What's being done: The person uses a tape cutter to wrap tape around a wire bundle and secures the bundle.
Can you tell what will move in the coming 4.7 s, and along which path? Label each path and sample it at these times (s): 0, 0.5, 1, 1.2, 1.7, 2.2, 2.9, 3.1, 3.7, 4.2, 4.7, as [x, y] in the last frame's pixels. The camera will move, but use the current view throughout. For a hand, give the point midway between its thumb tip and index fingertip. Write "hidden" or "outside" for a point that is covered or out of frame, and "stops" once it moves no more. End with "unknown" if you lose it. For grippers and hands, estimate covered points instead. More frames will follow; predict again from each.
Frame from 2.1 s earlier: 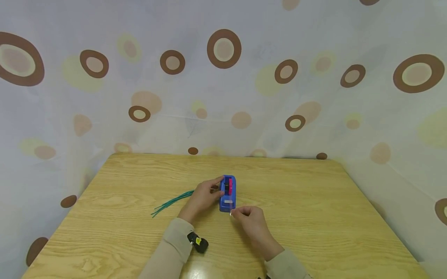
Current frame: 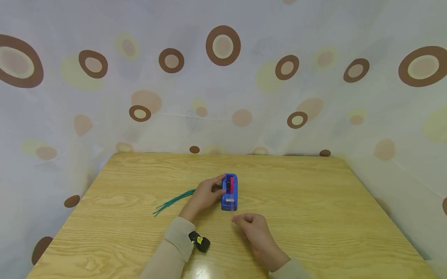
left hand: [231, 180] [231, 180] [227, 180] [226, 180] [221, 179] [213, 178] [203, 180] [199, 181] [192, 183] [190, 186] [189, 189]

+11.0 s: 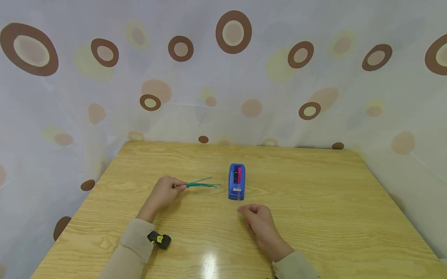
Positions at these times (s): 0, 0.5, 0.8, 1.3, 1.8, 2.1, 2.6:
green wire bundle: [187, 184] [189, 188] [191, 189] [195, 191] [199, 195] [203, 195] [207, 196]
left hand: [194, 184] [195, 187] [198, 189] [200, 190] [205, 193] [209, 194] [212, 194]

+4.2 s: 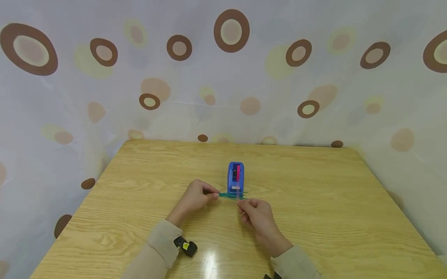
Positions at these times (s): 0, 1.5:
green wire bundle: [220, 195] [230, 198]
left hand: [225, 193] [235, 197]

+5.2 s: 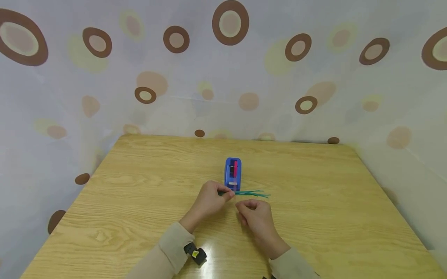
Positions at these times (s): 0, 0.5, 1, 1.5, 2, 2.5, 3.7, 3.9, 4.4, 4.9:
right hand: [242, 201] [242, 198] [246, 186] [245, 177] [246, 173] [242, 182] [239, 193] stops

